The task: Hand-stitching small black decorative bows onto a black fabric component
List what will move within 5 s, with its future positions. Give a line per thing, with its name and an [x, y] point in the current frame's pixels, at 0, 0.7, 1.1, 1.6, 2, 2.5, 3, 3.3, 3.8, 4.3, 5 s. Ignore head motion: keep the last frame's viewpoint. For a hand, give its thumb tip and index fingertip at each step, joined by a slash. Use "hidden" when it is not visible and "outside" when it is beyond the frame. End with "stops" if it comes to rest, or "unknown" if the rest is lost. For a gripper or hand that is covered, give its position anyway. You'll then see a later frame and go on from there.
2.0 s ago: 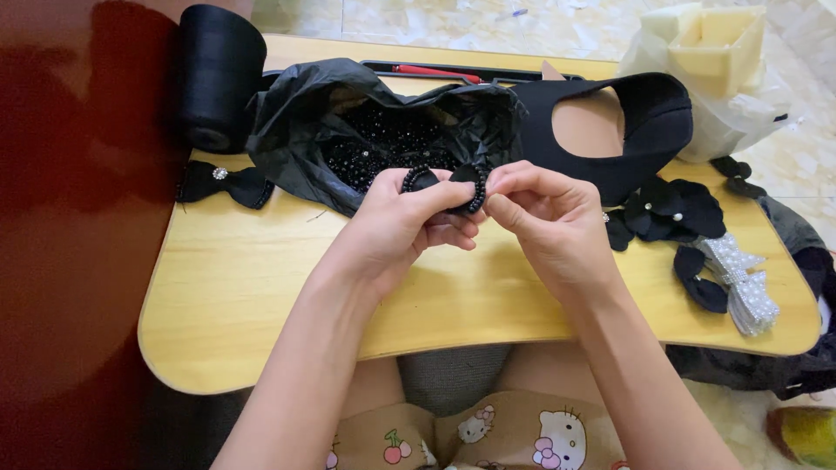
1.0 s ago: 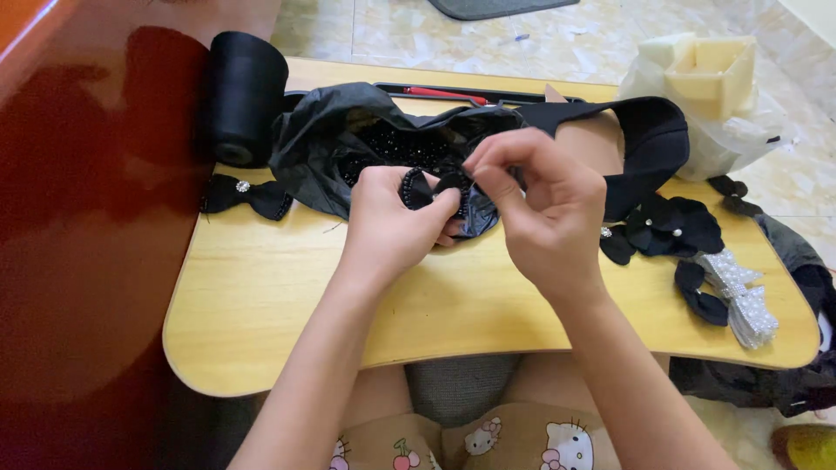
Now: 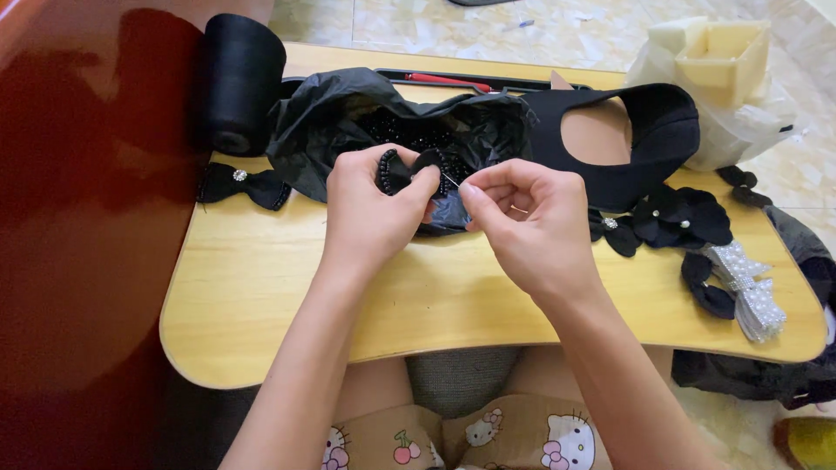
black beaded fabric bow: [411, 171] [423, 175] [424, 175] [427, 179] [443, 190] [443, 191] [450, 201] [442, 213] [438, 215] [425, 197] [425, 195]
sewing needle with thread: [452, 181] [461, 183] [463, 179] [466, 180] [472, 178] [478, 176] [484, 174] [518, 144] [491, 165] [458, 191] hidden
left hand: [429, 172]/[433, 185] [439, 174]/[446, 177] [441, 173]/[450, 176] [443, 173]/[452, 176] [457, 181]/[467, 182] [453, 192]/[461, 179] [461, 193]/[470, 186] [457, 219]/[467, 219] [455, 218]/[461, 219] [439, 199]/[449, 203] [439, 195]/[451, 201]
right hand: [462, 187]/[461, 193] [478, 195]/[473, 187] [477, 189]/[470, 184] [479, 188]/[471, 186] [482, 180]/[479, 173] [450, 184]/[481, 162] [480, 146]/[475, 152] [526, 116]/[519, 133] [531, 88]/[522, 108] [468, 194]/[463, 176] [452, 177]/[446, 191]

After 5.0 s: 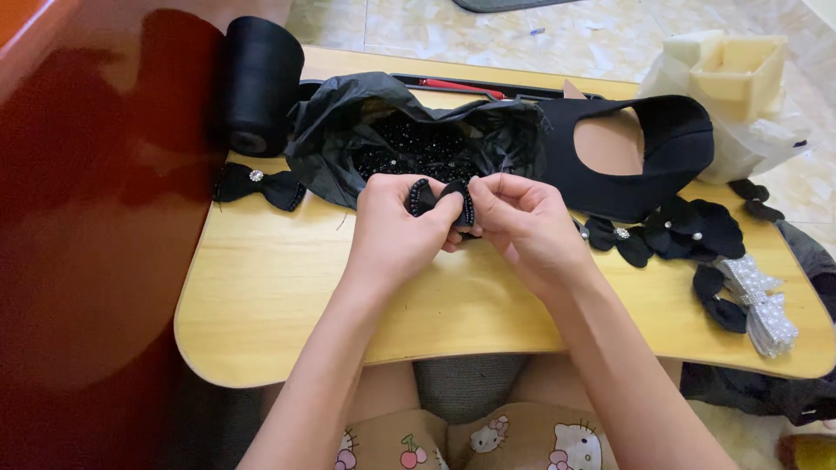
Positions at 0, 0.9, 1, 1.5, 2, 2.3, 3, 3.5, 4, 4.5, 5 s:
black beaded fabric bow: [440, 200] [479, 187] [486, 182] [481, 149] [353, 134] [350, 139] [459, 168] [330, 190] [406, 167] [412, 157] [387, 146]
left hand: [454, 200]/[466, 206] [507, 193]/[503, 208] [517, 191]/[506, 203] [484, 185]/[476, 163] [359, 176]/[352, 160] [359, 178]/[351, 161] [471, 210]/[457, 193] [357, 232]/[339, 207] [426, 203]/[412, 180] [424, 196]/[409, 188] [402, 197]/[379, 183]
right hand: [467, 182]/[461, 196] [496, 166]/[496, 167] [508, 166]/[511, 169] [548, 159]/[522, 155] [545, 164]/[522, 163] [542, 165]/[522, 168] [487, 175]/[469, 161] [493, 207]/[492, 236] [506, 203]/[488, 159] [531, 209]/[516, 218] [525, 207]/[514, 216]

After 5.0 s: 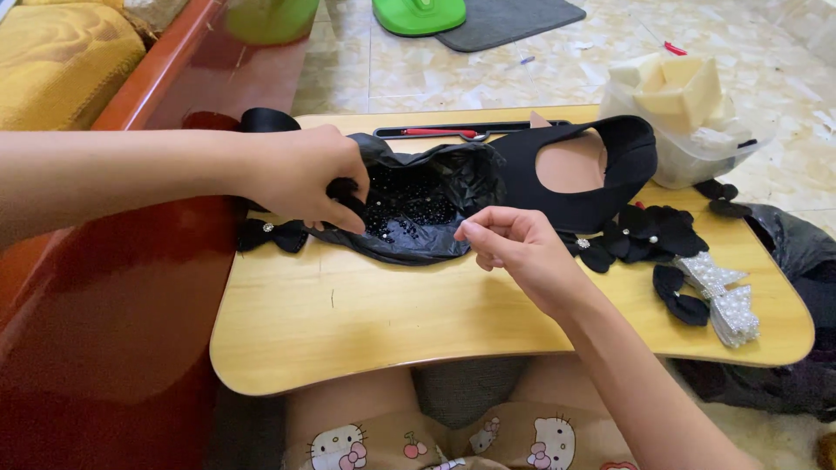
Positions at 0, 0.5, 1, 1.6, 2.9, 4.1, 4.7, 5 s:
black beaded fabric bow: [345, 195] [364, 191] [462, 192] [451, 214] [415, 191] [409, 202] [416, 202] [418, 203]
left hand: [359, 231]/[343, 222] [378, 226]/[369, 216] [475, 218]/[458, 220] [478, 237]/[469, 236] [409, 216]/[407, 166] [414, 192]/[416, 195] [422, 192]/[424, 194] [421, 194]/[423, 195]
right hand: [464, 227]/[457, 236] [492, 213]/[483, 207] [466, 207]/[454, 211] [499, 209]/[497, 229] [433, 200]/[440, 218] [444, 186]/[438, 183] [434, 211]/[431, 199] [436, 214]/[431, 203]

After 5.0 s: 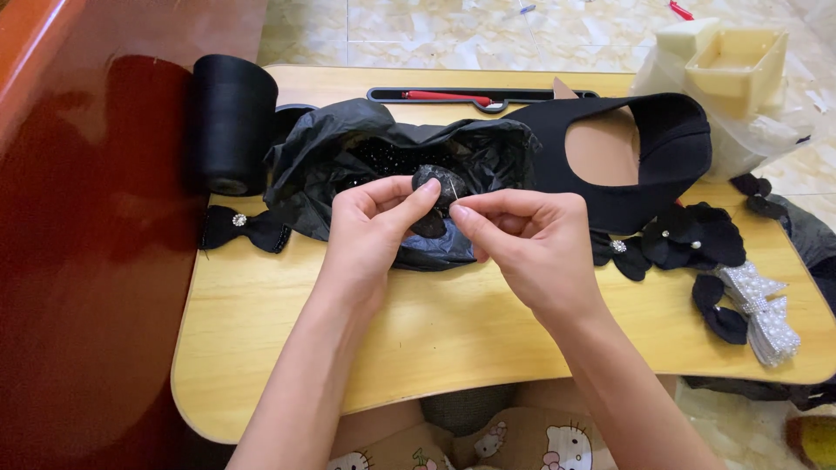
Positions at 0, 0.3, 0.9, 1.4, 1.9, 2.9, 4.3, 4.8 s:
sewing needle with thread: [455, 192] [455, 190] [455, 188] [452, 188] [455, 181] hidden [461, 194] [527, 147]
left hand: [440, 188]/[440, 187] [442, 186]/[442, 184] [441, 185]/[441, 183] [439, 184]/[439, 182] [444, 185]/[443, 183] [451, 187]/[455, 191] [441, 169]/[446, 198] [442, 175]/[442, 207]
right hand: [462, 217]/[455, 202] [460, 212]/[455, 198] [461, 210]/[457, 196] [456, 210]/[450, 194] [454, 203]/[454, 194] [516, 133]/[507, 132] [460, 200]/[468, 205] [499, 158]/[490, 162]

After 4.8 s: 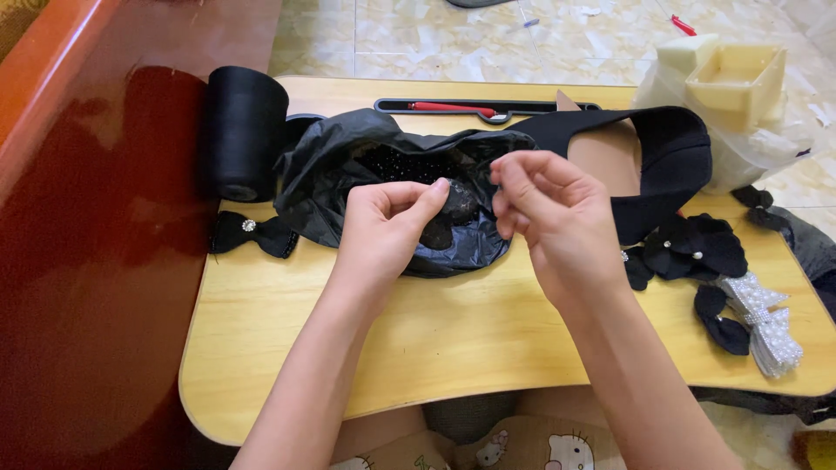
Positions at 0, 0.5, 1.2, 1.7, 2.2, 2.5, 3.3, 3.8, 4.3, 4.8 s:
black beaded fabric bow: [448, 211] [449, 222] [442, 203] [444, 204] [446, 205] [452, 214] [430, 193] [434, 189] [435, 194] [435, 198]
sewing needle with thread: [531, 158] [591, 117] [463, 195] [464, 194] [465, 191] [470, 179] [498, 154] [457, 182] [450, 195] [448, 202]
left hand: [447, 183]/[447, 215] [449, 196]/[457, 207] [437, 177]/[449, 191] [438, 179]/[450, 192] [438, 181]/[450, 193] [452, 189]/[461, 201] [418, 168]/[432, 184] [422, 165]/[433, 177] [425, 165]/[438, 184] [426, 169]/[437, 192]
right hand: [503, 168]/[494, 171] [584, 125]/[573, 127] [461, 208]/[462, 200] [464, 206]/[462, 197] [463, 200]/[462, 197] [468, 192]/[478, 182] [491, 171]/[488, 162] [455, 199]/[450, 198] [448, 211]/[451, 205] [451, 215]/[453, 210]

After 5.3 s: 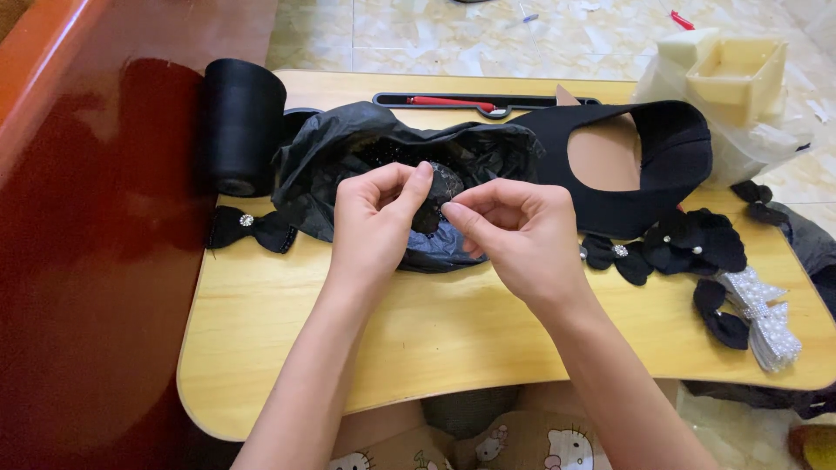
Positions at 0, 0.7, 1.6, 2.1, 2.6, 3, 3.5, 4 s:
black beaded fabric bow: [436, 196] [435, 195] [437, 195] [441, 200] [437, 209] [438, 219] [461, 225] hidden
sewing needle with thread: [448, 196] [450, 197] [451, 196] [468, 178] [581, 112] [562, 126] hidden hidden
left hand: [428, 166]/[437, 194] [426, 164]/[435, 192] [425, 166]/[437, 193] [434, 173]/[443, 200] [427, 184]/[434, 209] [428, 197]/[433, 218] [467, 238]/[463, 240] [468, 219]/[465, 227]
right hand: [451, 209]/[451, 204] [454, 211]/[454, 206] [454, 208]/[456, 203] [460, 189]/[464, 168] [571, 125]/[561, 126] [553, 136]/[546, 136] [511, 147]/[503, 144] [541, 229]/[547, 209]

